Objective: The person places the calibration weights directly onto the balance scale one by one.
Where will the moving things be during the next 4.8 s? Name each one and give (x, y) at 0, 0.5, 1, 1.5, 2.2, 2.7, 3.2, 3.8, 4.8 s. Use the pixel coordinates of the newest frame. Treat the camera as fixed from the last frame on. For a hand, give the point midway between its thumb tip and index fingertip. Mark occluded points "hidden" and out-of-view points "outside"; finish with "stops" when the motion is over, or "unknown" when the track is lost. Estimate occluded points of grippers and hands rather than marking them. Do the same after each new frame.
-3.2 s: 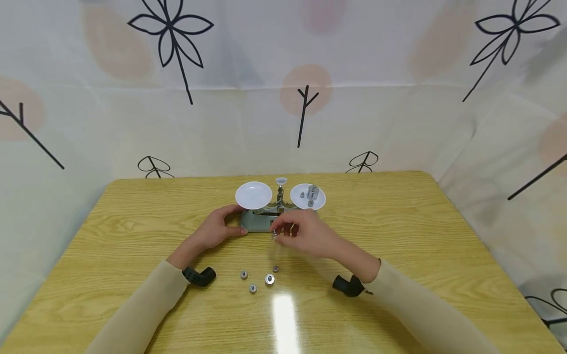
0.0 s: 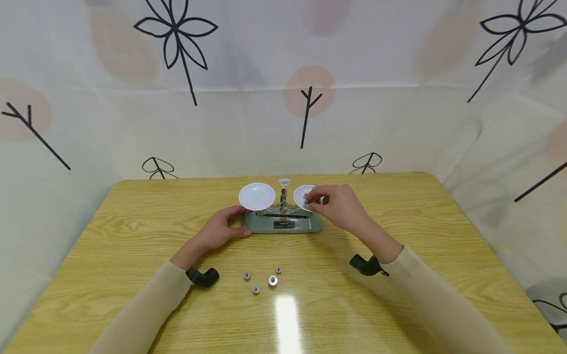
right hand: (315, 207) (317, 205) (325, 199) (341, 198) (327, 221) (321, 220) stops

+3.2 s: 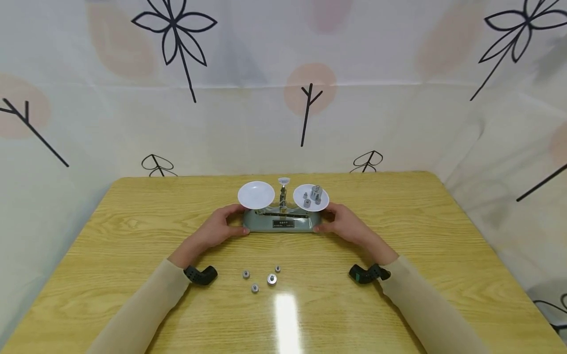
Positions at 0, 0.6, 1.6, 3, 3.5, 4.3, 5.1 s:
small steel calibration weight: (245, 274) (245, 274) (245, 274) (248, 278) (249, 276) (248, 268) (244, 256)
left hand: (257, 220) (249, 217) (256, 262) (260, 283) (260, 281) (259, 273) (254, 259)

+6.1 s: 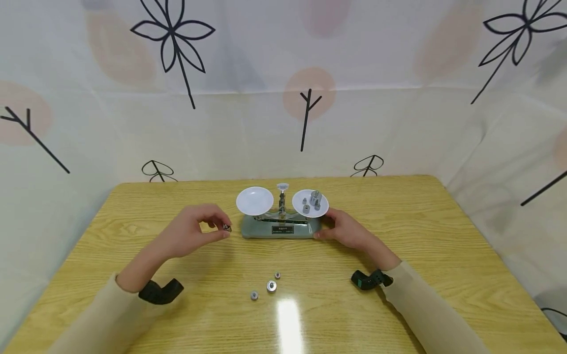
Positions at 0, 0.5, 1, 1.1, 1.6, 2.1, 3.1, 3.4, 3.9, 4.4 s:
small steel calibration weight: (227, 228) (228, 210) (238, 201) (238, 200) (246, 201) stops
left hand: (236, 234) (238, 215) (248, 205) (249, 205) (255, 205) (258, 206) (249, 204) (242, 206) (232, 220) (239, 247)

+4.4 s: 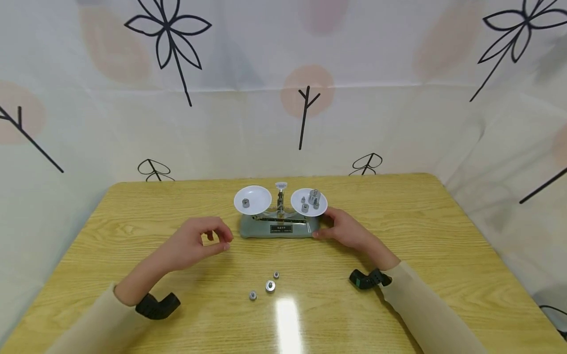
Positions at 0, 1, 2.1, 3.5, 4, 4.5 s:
small steel calibration weight: (252, 295) (252, 295) (254, 298) (251, 293) (251, 282) (250, 266)
left hand: (237, 247) (264, 290) (264, 302) (260, 299) (260, 287) (259, 270)

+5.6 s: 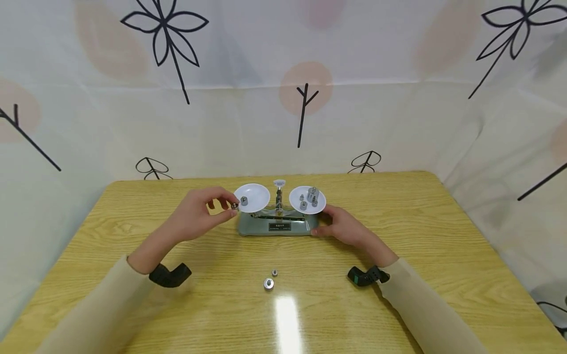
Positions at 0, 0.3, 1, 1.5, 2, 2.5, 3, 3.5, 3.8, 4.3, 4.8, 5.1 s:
small steel calibration weight: (234, 206) (234, 201) (241, 198) (245, 197) stops
left hand: (244, 210) (244, 205) (249, 202) (253, 201) (254, 203) (252, 200) (250, 202) (255, 213) (261, 226) (267, 246) (276, 263) (282, 271)

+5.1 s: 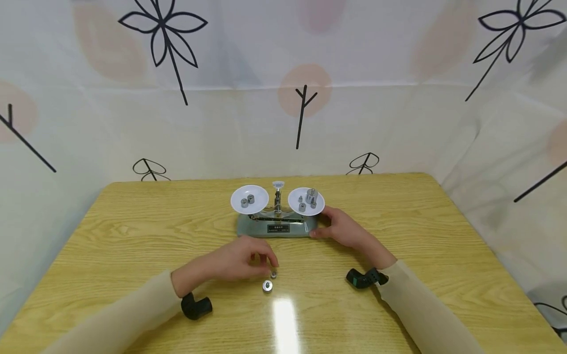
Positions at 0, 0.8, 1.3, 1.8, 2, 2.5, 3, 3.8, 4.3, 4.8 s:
tiny steel calibration weight: (274, 274) (273, 274) (272, 271) (269, 264) (269, 261) (265, 252) (258, 245) (239, 220) (236, 208) (239, 205)
left hand: (281, 273) (283, 278) (280, 274) (278, 267) (277, 264) (273, 254) (266, 248) (248, 224) (243, 212) (246, 209)

